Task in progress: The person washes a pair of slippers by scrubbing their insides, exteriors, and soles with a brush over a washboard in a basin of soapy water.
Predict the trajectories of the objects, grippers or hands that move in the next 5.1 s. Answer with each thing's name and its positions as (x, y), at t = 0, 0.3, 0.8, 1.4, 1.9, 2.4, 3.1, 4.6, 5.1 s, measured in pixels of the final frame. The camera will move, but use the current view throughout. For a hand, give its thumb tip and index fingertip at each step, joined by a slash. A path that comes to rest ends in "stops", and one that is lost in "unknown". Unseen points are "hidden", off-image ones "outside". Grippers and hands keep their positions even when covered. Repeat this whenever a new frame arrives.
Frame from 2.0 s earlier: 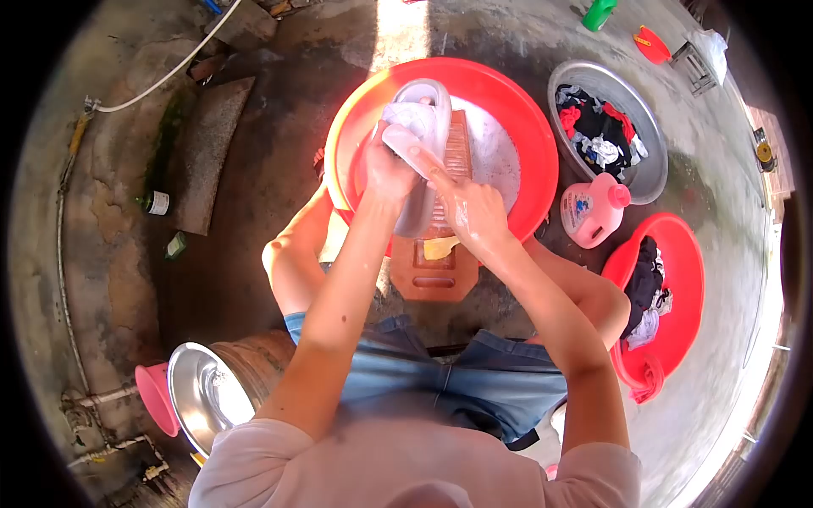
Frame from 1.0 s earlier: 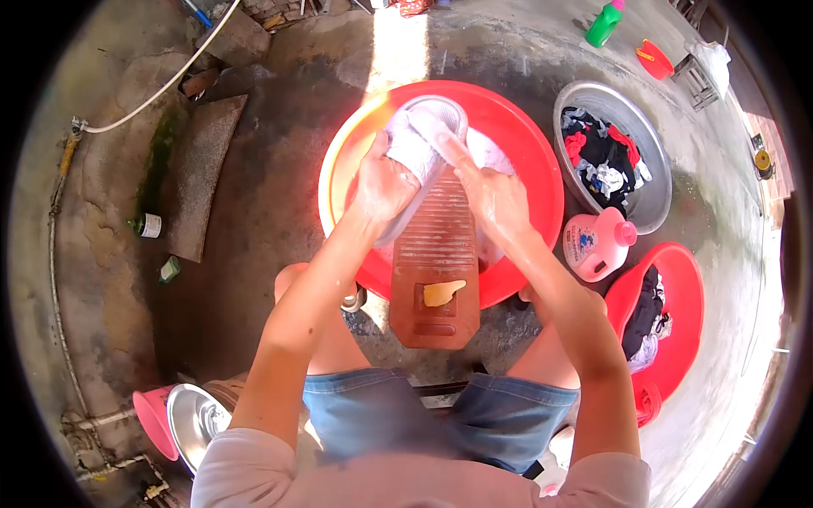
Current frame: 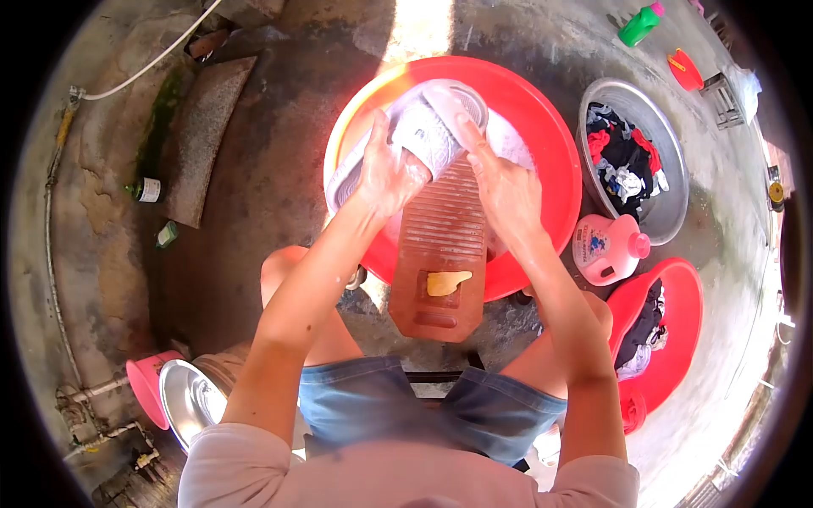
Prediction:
pale lavender slipper: (413, 133) (404, 133) (372, 142) (361, 141) (362, 144) (363, 144) (389, 157) (414, 141) (424, 122)
pink scrubbing brush: (455, 117) (417, 147) (424, 137) (476, 105) (458, 114) (442, 124) (435, 102) (464, 99) (423, 139)
left hand: (374, 107)/(429, 108) (368, 104)/(429, 112) (437, 158)/(439, 135) (434, 159)/(430, 135) (432, 168)/(435, 143) (433, 153)/(432, 146) (413, 134)/(432, 126) (359, 105)/(397, 88) (353, 101)/(392, 85)
right hand: (465, 169)/(453, 130) (451, 187)/(438, 151) (468, 177)/(452, 138) (500, 149)/(492, 108) (477, 169)/(462, 131) (478, 168)/(464, 129) (469, 161)/(457, 122) (485, 155)/(486, 117) (468, 180)/(452, 151)

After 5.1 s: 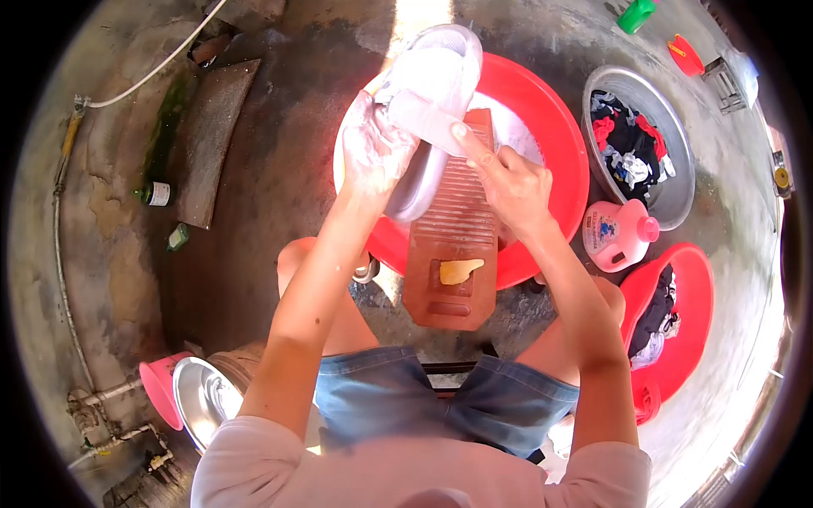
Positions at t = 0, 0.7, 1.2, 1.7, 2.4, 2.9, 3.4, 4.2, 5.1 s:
pale lavender slipper: (429, 108) (453, 121) (432, 138) (418, 117) (407, 117) (408, 157) (362, 164) (369, 167) (361, 154)
pink scrubbing brush: (429, 123) (492, 86) (446, 113) (464, 96) (487, 75) (506, 92) (446, 124) (383, 157) (365, 149)
left hand: (360, 90)/(397, 74) (443, 113)/(462, 110) (411, 103)/(431, 95) (360, 93)/(427, 86) (420, 118)/(435, 107) (457, 172)/(462, 158) (454, 155)/(459, 139) (449, 129)/(455, 135) (438, 106)/(438, 115)
right hand: (475, 162)/(458, 133) (484, 122)/(494, 110) (464, 155)/(467, 108) (476, 152)/(473, 107) (503, 129)/(512, 92) (493, 136)/(489, 124) (483, 160)/(470, 122) (451, 176)/(424, 148) (429, 183)/(401, 146)

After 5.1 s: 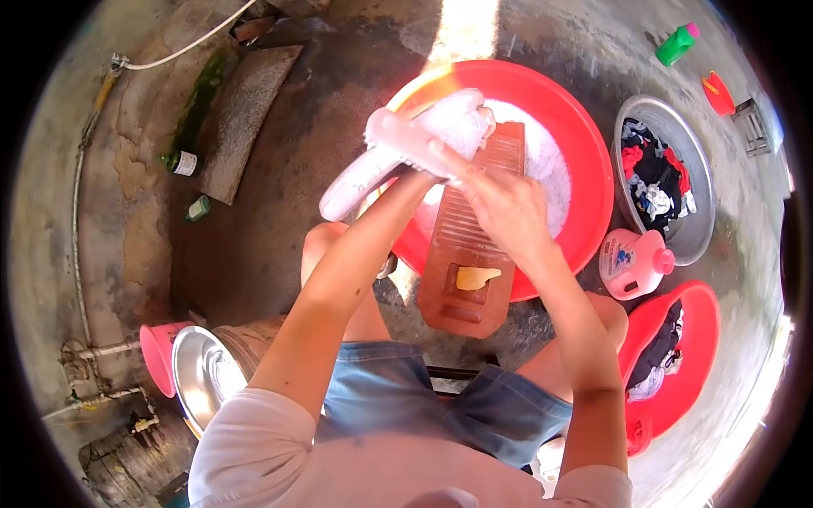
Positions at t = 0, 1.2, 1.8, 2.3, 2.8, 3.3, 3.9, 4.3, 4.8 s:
pale lavender slipper: (400, 149) (409, 165) (427, 160) (516, 135) (502, 132) (488, 115) (474, 120) (482, 116) (497, 106)
pink scrubbing brush: (409, 142) (419, 146) (497, 112) (581, 106) (585, 102) (442, 140) (503, 96) (455, 118) (506, 97)
left hand: (480, 112)/(479, 122) (484, 115)/(489, 128) (523, 160)/(519, 166) (476, 161)/(471, 146) (464, 144)/(459, 124) (460, 138)/(454, 121) (461, 134)/(455, 109) (459, 133)/(457, 108) (461, 116)/(455, 111)
right hand: (465, 184)/(444, 144) (482, 177)/(470, 136) (516, 164)/(508, 144) (585, 161)/(587, 147) (586, 144)/(597, 115) (506, 182)/(486, 137) (522, 158)/(522, 111) (511, 164)/(502, 121) (527, 159)/(525, 116)

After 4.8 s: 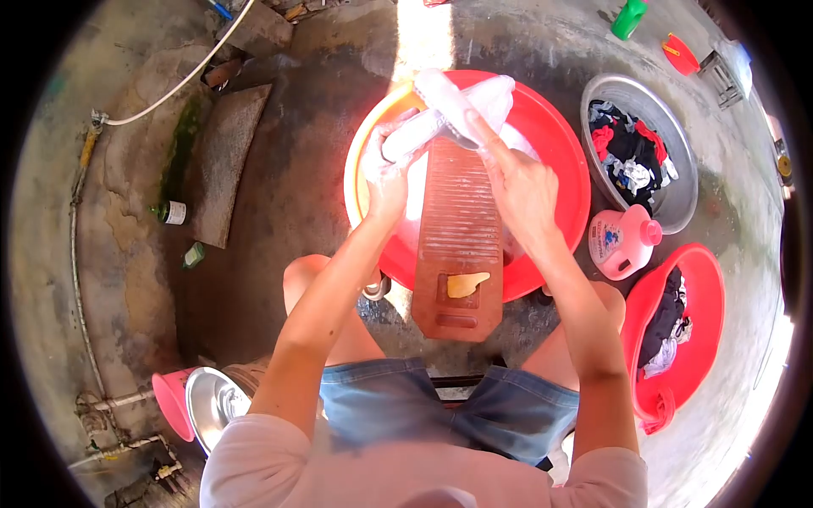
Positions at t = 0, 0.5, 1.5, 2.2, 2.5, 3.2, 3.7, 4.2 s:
pale lavender slipper: (445, 117) (439, 117) (452, 113) (476, 136) (471, 172) (436, 180) (430, 167) (436, 181)
pink scrubbing brush: (450, 107) (475, 97) (453, 114) (589, 94) (511, 98) (456, 118) (465, 115) (451, 109)
left hand: (412, 133)/(407, 129) (409, 137)/(395, 127) (406, 145)/(388, 128) (408, 160)/(412, 129) (466, 190)/(451, 154) (440, 154)/(429, 143) (432, 160)/(428, 140) (436, 148)/(427, 142)
right hand: (481, 161)/(469, 121) (487, 151)/(473, 117) (508, 142)/(507, 108) (557, 130)/(554, 123) (504, 149)/(509, 131) (495, 162)/(481, 122) (492, 162)/(481, 125) (485, 160)/(470, 121)

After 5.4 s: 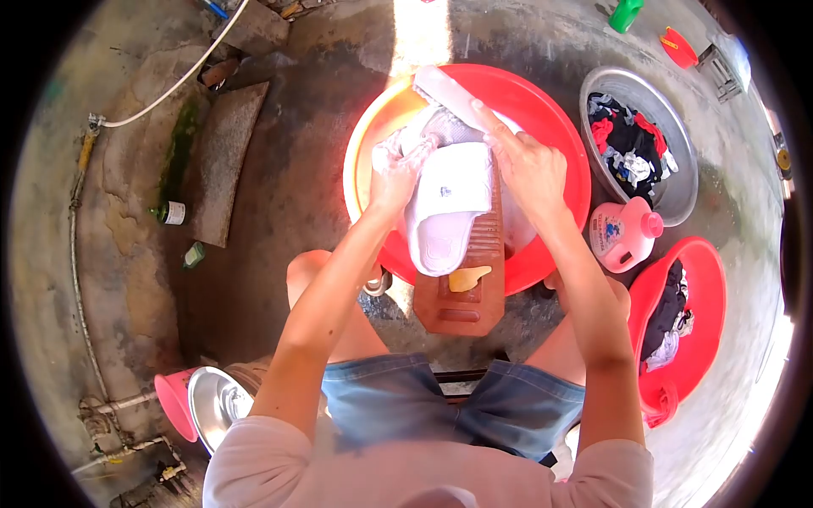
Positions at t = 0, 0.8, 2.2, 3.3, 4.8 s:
pale lavender slipper: (445, 184) (442, 176) (423, 150) (429, 154) (439, 178)
left hand: (437, 142)/(435, 133) (427, 141)/(416, 123) stops
right hand: (487, 152)/(467, 118) (492, 137)/(490, 109) (484, 165)/(467, 124) (480, 158)/(467, 119) (482, 159)/(470, 124)

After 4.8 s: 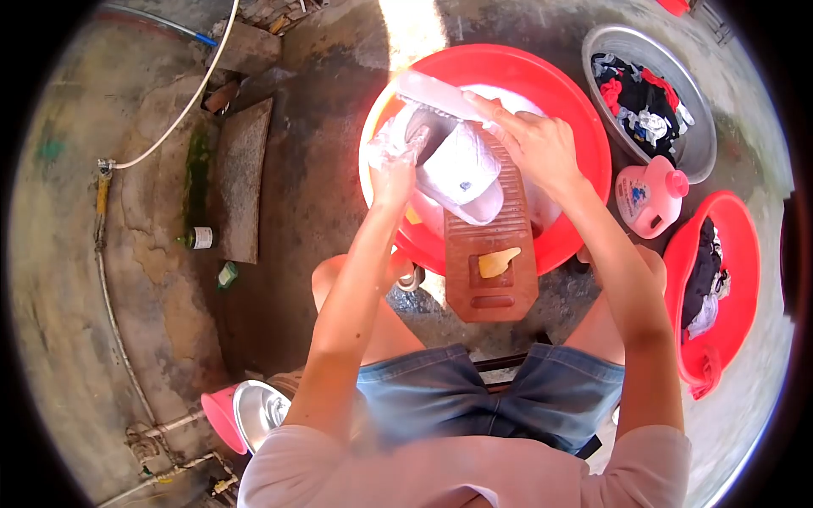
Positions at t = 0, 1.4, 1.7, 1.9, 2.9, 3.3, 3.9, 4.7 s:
pale lavender slipper: (447, 165) (451, 138) (430, 138) (421, 137) (439, 136) (452, 128) (491, 126) (435, 127)
pink scrubbing brush: (440, 98) (464, 68) (459, 82) (438, 101) (454, 78) (462, 73) (489, 52) (427, 108)
left hand: (426, 134)/(420, 117) (443, 136)/(431, 118) (424, 132)/(407, 117) (423, 128)/(404, 118) (418, 126)/(407, 112) (424, 125)/(405, 105) (455, 149)/(446, 124) (427, 129)/(413, 121)
right hand: (486, 139)/(466, 105) (489, 118)/(487, 80) (497, 137)/(474, 95) (493, 145)/(468, 105) (498, 129)/(478, 88) (495, 111)/(486, 86) (508, 103)/(511, 75) (488, 144)/(463, 107)

